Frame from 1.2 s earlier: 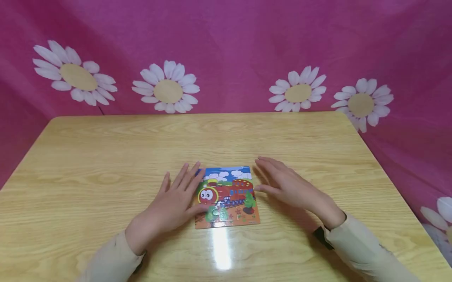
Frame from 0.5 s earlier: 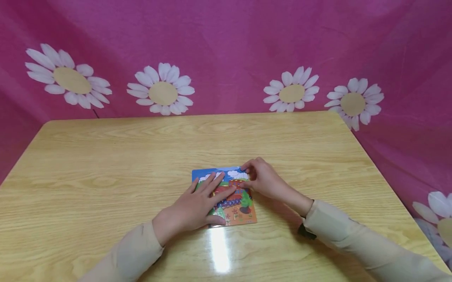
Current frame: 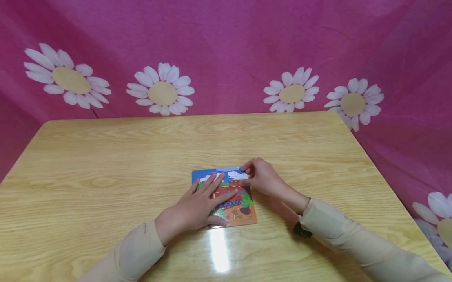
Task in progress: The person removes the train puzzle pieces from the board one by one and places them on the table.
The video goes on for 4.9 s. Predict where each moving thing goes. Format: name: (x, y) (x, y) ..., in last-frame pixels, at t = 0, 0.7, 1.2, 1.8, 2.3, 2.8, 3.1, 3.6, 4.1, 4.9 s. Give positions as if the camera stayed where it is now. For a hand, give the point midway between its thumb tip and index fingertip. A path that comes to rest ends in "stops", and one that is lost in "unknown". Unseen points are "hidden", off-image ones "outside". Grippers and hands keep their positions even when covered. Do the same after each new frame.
puzzle corner piece with cloud and red train roof: (237, 178) (243, 174) (302, 171) (312, 172) stops
puzzle edge piece with clouds and blue sky: (220, 177) (220, 177) (220, 177) (220, 177) (220, 177) (220, 177) (220, 177) (220, 177) (221, 178) (286, 169)
right hand: (243, 175) (250, 167) (302, 166) (313, 167) (280, 161) (237, 171) (236, 170) (229, 171) (227, 172) (287, 164)

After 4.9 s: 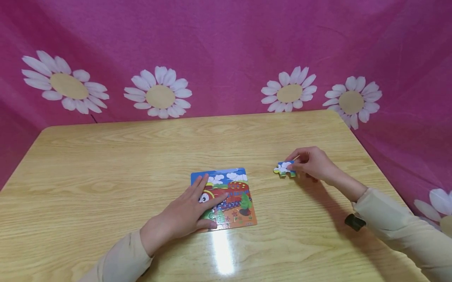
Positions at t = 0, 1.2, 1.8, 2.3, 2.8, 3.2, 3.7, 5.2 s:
puzzle corner piece with sky and yellow chimney: (202, 179) (202, 179) (202, 179) (202, 179) (204, 181) (204, 180) (256, 166) (273, 169)
right hand: (286, 164) (286, 162) (222, 174) (216, 176) (207, 180) (208, 177) (256, 162) (250, 182)

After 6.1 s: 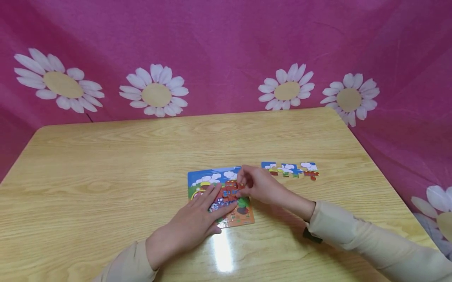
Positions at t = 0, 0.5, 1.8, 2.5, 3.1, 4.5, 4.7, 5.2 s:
puzzle edge piece with blue train windows: (234, 193) (242, 189) (315, 186) stops
red puzzle piece with train body and wheel: (220, 194) (220, 194) (220, 194) (220, 194) (220, 194) (227, 189) (249, 185) (289, 186)
right hand: (240, 187) (244, 183) (316, 177) (296, 172) (234, 179) (232, 181) (252, 177) (291, 179)

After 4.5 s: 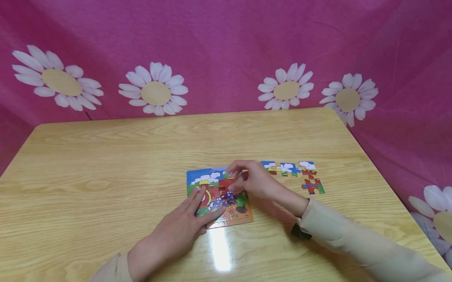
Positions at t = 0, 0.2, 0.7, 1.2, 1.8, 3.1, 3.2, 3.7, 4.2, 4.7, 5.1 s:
red puzzle piece with train body and wheel: (227, 188) (249, 184) (289, 185) (293, 188) (296, 191) stops
puzzle piece with train face: (204, 197) (204, 197) (204, 197) (204, 197) (204, 197) (204, 196) (203, 196) (237, 183) (271, 188) stops
left hand: (221, 214) (221, 214) (220, 215) (220, 215) (218, 214) (208, 219) stops
right hand: (231, 180) (251, 176) (290, 178) (293, 180) (261, 177) (206, 191) (206, 192) (240, 178) (272, 184) (275, 185) (269, 188)

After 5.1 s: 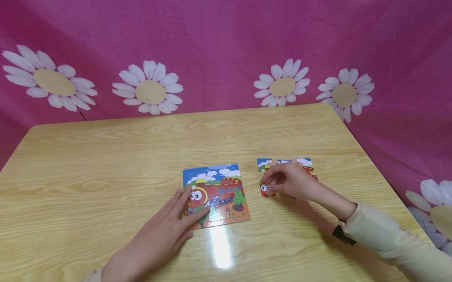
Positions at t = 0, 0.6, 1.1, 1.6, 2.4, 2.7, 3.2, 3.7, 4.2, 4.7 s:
orange puzzle corner piece with green tree: (234, 208) (234, 208) (235, 208) (246, 203) (313, 200) (320, 201) stops
left hand: (206, 216) (231, 228) (231, 230) (230, 229) (230, 230) (230, 229) (230, 229) (228, 230) (224, 237) (223, 238)
right hand: (265, 185) (239, 203) (239, 201) (252, 196) (313, 193) (319, 195) (320, 197) (298, 187) (236, 195) (226, 198)

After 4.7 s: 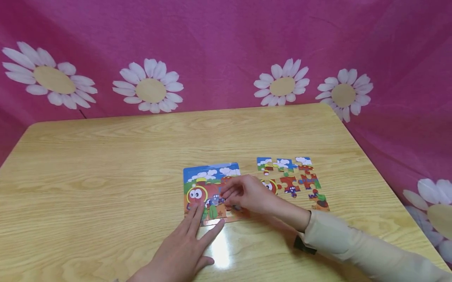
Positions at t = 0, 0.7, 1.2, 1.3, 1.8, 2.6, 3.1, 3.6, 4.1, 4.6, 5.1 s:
orange puzzle edge piece with bush and wheels: (215, 209) (219, 208) (263, 201) (272, 201) (294, 207) (295, 206) (296, 205) (298, 205) (298, 205) (298, 205) hidden
orange puzzle corner piece with green bush: (202, 215) (202, 215) (202, 215) (202, 215) (202, 215) (202, 215) (202, 215) (202, 215) (202, 215) (200, 215) (229, 202)
right hand: (226, 196) (224, 201) (263, 194) (272, 194) (295, 198) (293, 196) (259, 194) (217, 196) (208, 197) (201, 201) (229, 189)

